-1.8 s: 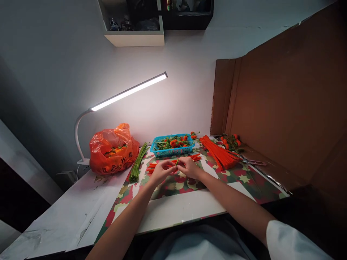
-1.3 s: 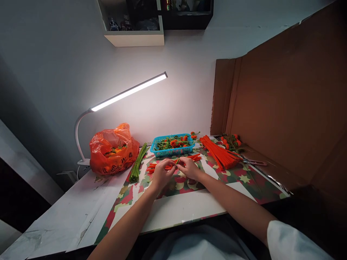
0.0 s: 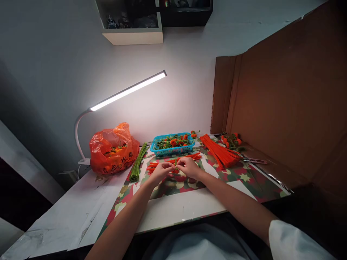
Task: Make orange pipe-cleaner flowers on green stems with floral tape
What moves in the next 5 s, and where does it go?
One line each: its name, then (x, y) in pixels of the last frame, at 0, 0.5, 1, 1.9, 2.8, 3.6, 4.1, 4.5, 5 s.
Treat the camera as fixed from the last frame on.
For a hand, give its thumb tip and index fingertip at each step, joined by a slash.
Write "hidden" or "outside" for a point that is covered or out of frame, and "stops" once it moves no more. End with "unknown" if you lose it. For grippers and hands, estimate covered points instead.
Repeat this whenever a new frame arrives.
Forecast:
left hand: (177, 167)/(175, 169) (177, 169)/(176, 172) (178, 168)/(176, 170) (177, 168)/(174, 170) (175, 166)/(178, 169) (177, 167)/(178, 162) (175, 165)/(177, 161) (178, 168)/(177, 167) (176, 168)/(175, 169)

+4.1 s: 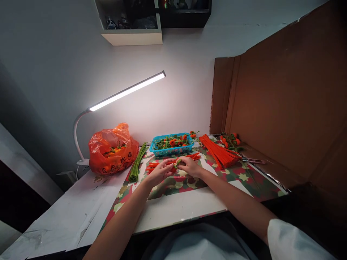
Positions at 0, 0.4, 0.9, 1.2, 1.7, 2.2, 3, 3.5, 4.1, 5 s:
left hand: (174, 165)/(176, 161) (178, 169)/(176, 167) (175, 168)/(174, 169) (175, 166)/(173, 167) (175, 168)/(174, 167) (178, 167)/(176, 164) (177, 172)/(173, 173) (176, 169)/(174, 172) (173, 169)/(175, 170) (178, 167)/(177, 170)

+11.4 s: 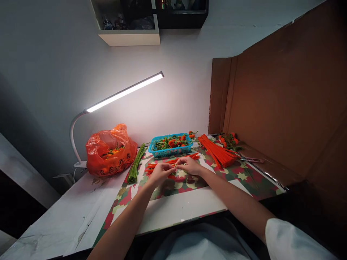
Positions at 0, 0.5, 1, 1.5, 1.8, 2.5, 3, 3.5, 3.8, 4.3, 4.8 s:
orange pipe-cleaner flower on green stem: (172, 173) (169, 179) (171, 173) (170, 177) (170, 175) (168, 178) (168, 181) (168, 179) (167, 180) (168, 181) (171, 174)
left hand: (177, 169)/(176, 171) (175, 172)/(175, 176) (177, 165)/(177, 168) (175, 167)/(177, 173) (177, 167)/(176, 171) (176, 173)/(174, 176) (174, 172)/(175, 179) (176, 171)/(174, 174) (176, 174)/(173, 180) (177, 172)/(174, 176) (173, 173)/(171, 176)
right hand: (174, 167)/(176, 168) (174, 169)/(175, 169) (174, 165)/(177, 166) (174, 167)/(175, 168) (174, 167)/(176, 168) (174, 170)/(176, 171) (173, 170)/(175, 172) (174, 169)/(176, 171) (175, 172)/(175, 173) (175, 170)/(177, 174) (175, 172)/(177, 176)

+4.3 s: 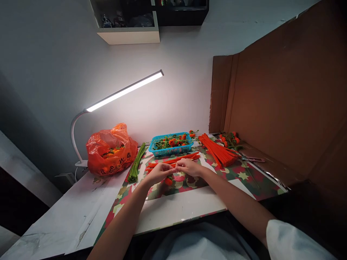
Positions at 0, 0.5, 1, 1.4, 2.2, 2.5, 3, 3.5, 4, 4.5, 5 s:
orange pipe-cleaner flower on green stem: (168, 180) (171, 174) (158, 164) (160, 162) (173, 160) (174, 162) (173, 163) (174, 163) (174, 164) (175, 164) (175, 161)
left hand: (177, 172)/(175, 175) (173, 173)/(172, 175) (160, 155)/(159, 157) (159, 153)/(158, 155) (167, 159)/(164, 161) (169, 161)/(167, 163) (171, 164)/(174, 169) (174, 166)/(172, 172) (175, 166)/(172, 173) (175, 166)/(172, 172) (173, 164)/(172, 171)
right hand: (175, 169)/(177, 173) (175, 171)/(177, 175) (174, 171)/(172, 173) (170, 174)/(168, 160) (172, 162)/(173, 157) (175, 164)/(171, 154) (174, 169)/(170, 156) (175, 168)/(173, 162) (174, 170)/(172, 165) (176, 170)/(173, 163) (177, 162)/(174, 160)

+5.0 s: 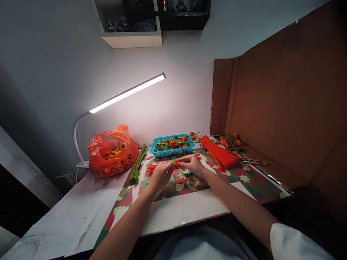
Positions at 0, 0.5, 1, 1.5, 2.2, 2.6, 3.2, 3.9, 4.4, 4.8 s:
right hand: (178, 164)/(175, 162) (176, 163)/(174, 162) (176, 161)/(176, 164) (184, 153)/(181, 155) (176, 168)/(181, 167) (174, 165)/(181, 166) (173, 168)/(180, 170) (171, 171)/(179, 172) (172, 169)/(179, 170) (176, 170)/(180, 161)

